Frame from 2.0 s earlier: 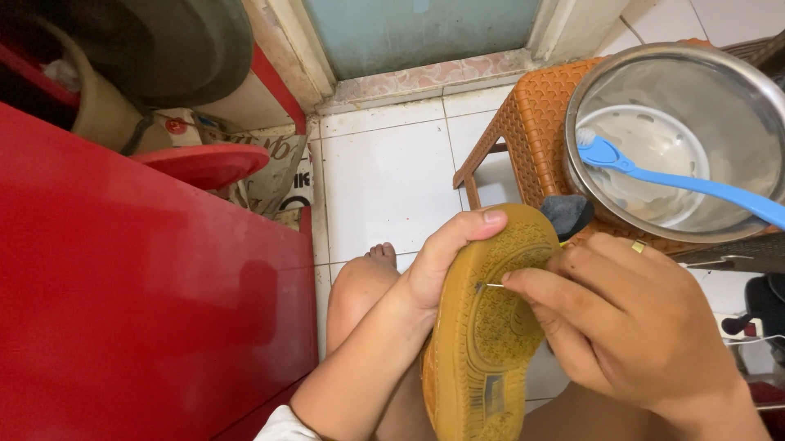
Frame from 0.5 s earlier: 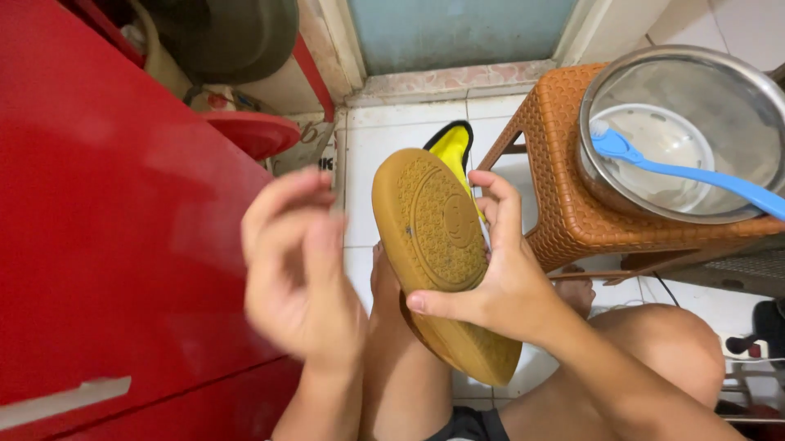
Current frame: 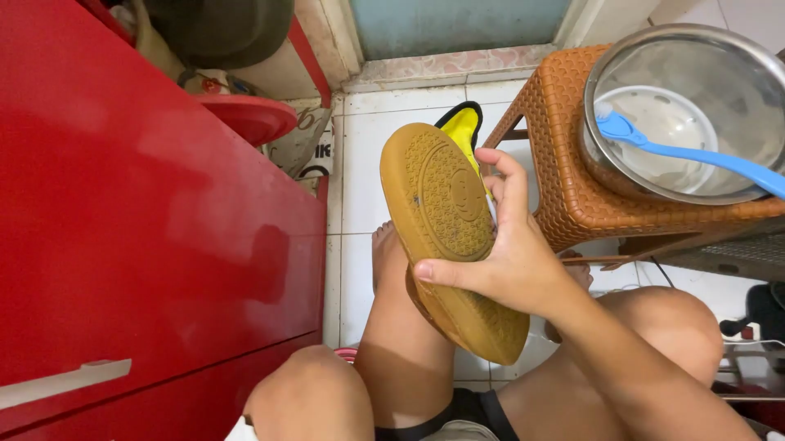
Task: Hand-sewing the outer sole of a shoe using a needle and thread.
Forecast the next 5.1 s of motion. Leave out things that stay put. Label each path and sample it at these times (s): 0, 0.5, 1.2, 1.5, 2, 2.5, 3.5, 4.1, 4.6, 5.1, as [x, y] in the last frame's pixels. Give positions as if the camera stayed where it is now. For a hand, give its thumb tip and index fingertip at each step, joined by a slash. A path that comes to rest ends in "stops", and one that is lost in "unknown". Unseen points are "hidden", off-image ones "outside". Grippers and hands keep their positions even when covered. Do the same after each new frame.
brown shoe with tan rubber sole: [449, 243] [455, 242] [538, 209] [542, 183] [491, 208] [474, 270] [439, 370] [432, 391] [440, 390] [440, 390]
double-ended metal pick with white handle: [493, 214] [497, 214] [569, 188] [611, 173] [550, 193] [544, 219] [532, 271] [522, 282] [539, 295] [543, 292]
yellow cloth with black trim: [462, 131] [467, 131] [487, 114] [479, 135] [534, 128] [542, 243] [508, 362] [506, 380] stops
right hand: [426, 273]/[482, 158] [431, 273]/[484, 156] [605, 293]/[576, 114] [568, 250]/[611, 101] [454, 261]/[545, 147] [594, 191]/[583, 167] [491, 298]/[470, 291] [469, 319]/[452, 310] [483, 326]/[469, 311] [481, 327]/[466, 311]

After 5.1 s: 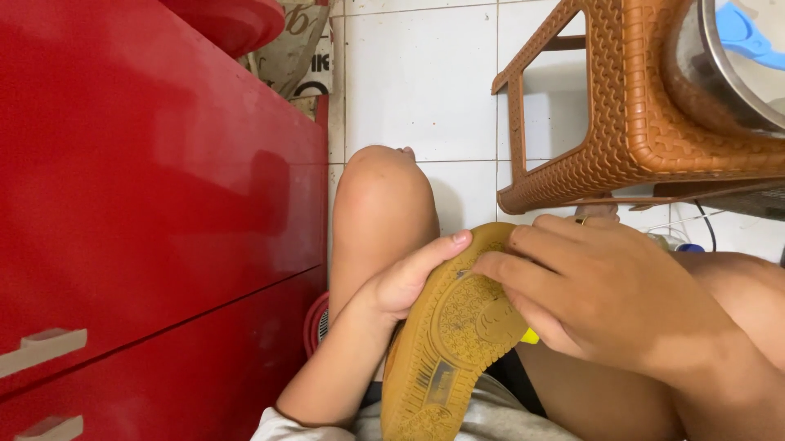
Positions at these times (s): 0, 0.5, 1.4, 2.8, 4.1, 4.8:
double-ended metal pick with white handle: [589, 247] [596, 250] [597, 248] [594, 241] [596, 243] [588, 223]

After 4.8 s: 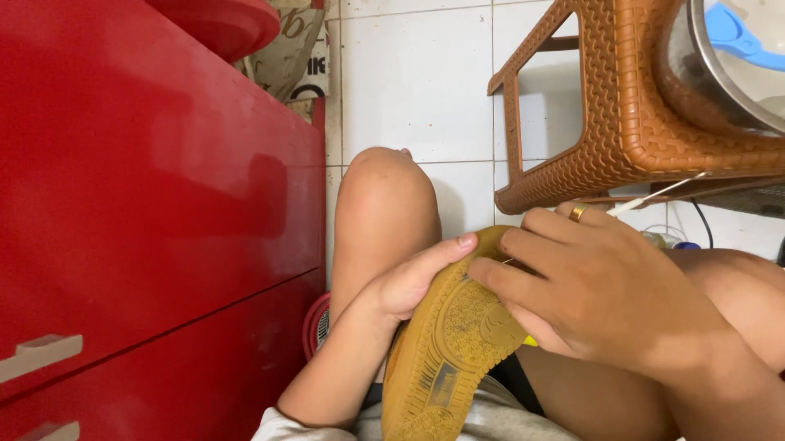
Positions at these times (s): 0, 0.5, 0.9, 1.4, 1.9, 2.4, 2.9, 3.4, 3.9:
double-ended metal pick with white handle: [583, 227] [583, 228] [592, 233] [599, 243] [603, 239] [604, 232] [599, 234] [594, 232] [596, 227]
right hand: [501, 294]/[482, 268] [504, 292]/[486, 272] [504, 287]/[485, 268] [502, 268]/[480, 265] [491, 272]/[488, 266] [486, 278]/[492, 261] [488, 281]/[496, 270] [488, 276]/[497, 276] [495, 272]/[494, 271]

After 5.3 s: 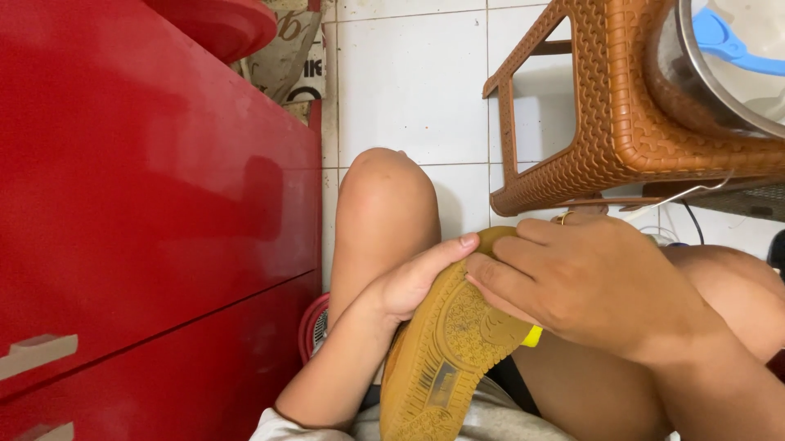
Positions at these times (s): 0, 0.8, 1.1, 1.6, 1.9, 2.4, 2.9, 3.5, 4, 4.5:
left hand: [470, 235]/[497, 277] [471, 238]/[504, 272] [474, 239]/[508, 265] [475, 239]/[511, 261] stops
right hand: [495, 264]/[488, 262] [483, 273]/[494, 268] [492, 278]/[491, 269] [488, 276]/[501, 273] [493, 281]/[494, 267] [494, 271]/[503, 269] [498, 278]/[488, 264] stops

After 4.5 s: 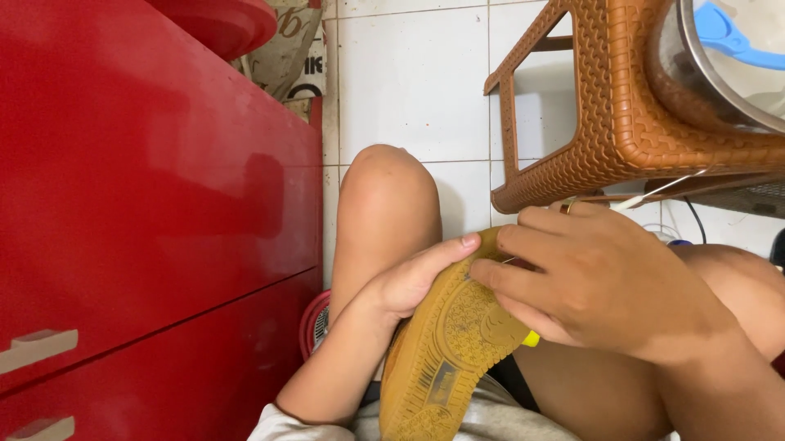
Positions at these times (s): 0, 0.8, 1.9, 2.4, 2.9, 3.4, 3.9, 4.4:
double-ended metal pick with white handle: [585, 223] [585, 218] [602, 226] [591, 220] stops
right hand: [496, 281]/[485, 267] [496, 278]/[484, 265] [489, 262]/[505, 270] [485, 272]/[495, 264] stops

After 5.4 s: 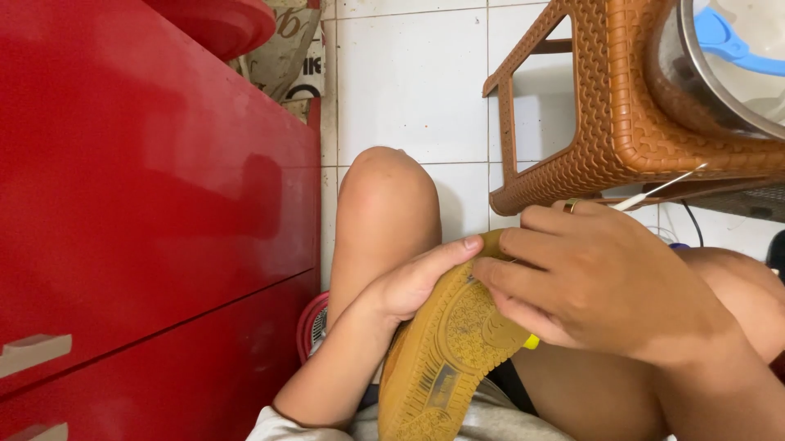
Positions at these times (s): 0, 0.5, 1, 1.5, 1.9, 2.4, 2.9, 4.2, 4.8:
brown shoe with tan rubber sole: [446, 349] [446, 349] [446, 348] [446, 349] [447, 349] [448, 351] [449, 313] [523, 245] [510, 220]
double-ended metal pick with white handle: [587, 222] [586, 222] [584, 219] [584, 223] [589, 228] [602, 231] [675, 182] hidden [648, 153]
yellow cloth with black trim: [531, 342] [530, 342] [529, 342] [532, 340] [532, 340] [537, 340] [525, 290] [615, 175] hidden
left hand: [476, 239]/[515, 262] [477, 239]/[511, 263] [476, 239]/[511, 262] [476, 240]/[512, 261] [475, 240]/[505, 268] [473, 238]/[506, 276] [435, 190]/[488, 206] [491, 84]/[572, 105] [480, 105]/[526, 94]
right hand: [491, 283]/[490, 271] [489, 282]/[495, 274] [487, 281]/[493, 273] [493, 284]/[482, 268] [493, 280]/[495, 275] [482, 278]/[510, 273] [562, 187]/[555, 188] unknown

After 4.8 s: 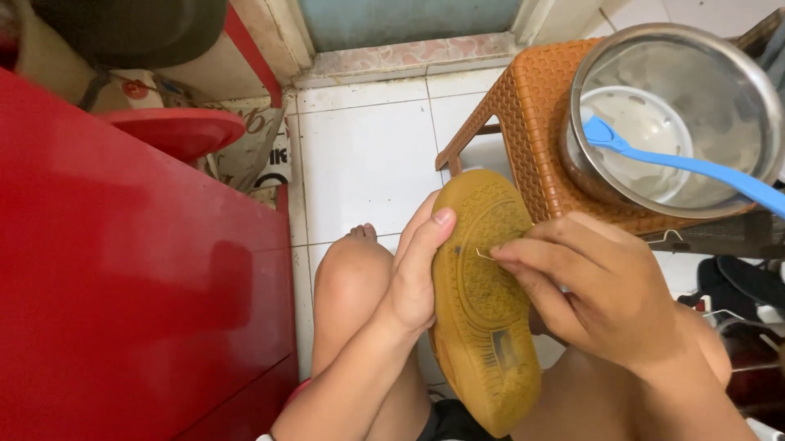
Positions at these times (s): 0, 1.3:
double-ended metal pick with white handle: [579, 245] [591, 269]
left hand: [445, 212]/[479, 197] [465, 232]/[489, 204]
right hand: [517, 260]/[496, 251] [523, 280]/[496, 272]

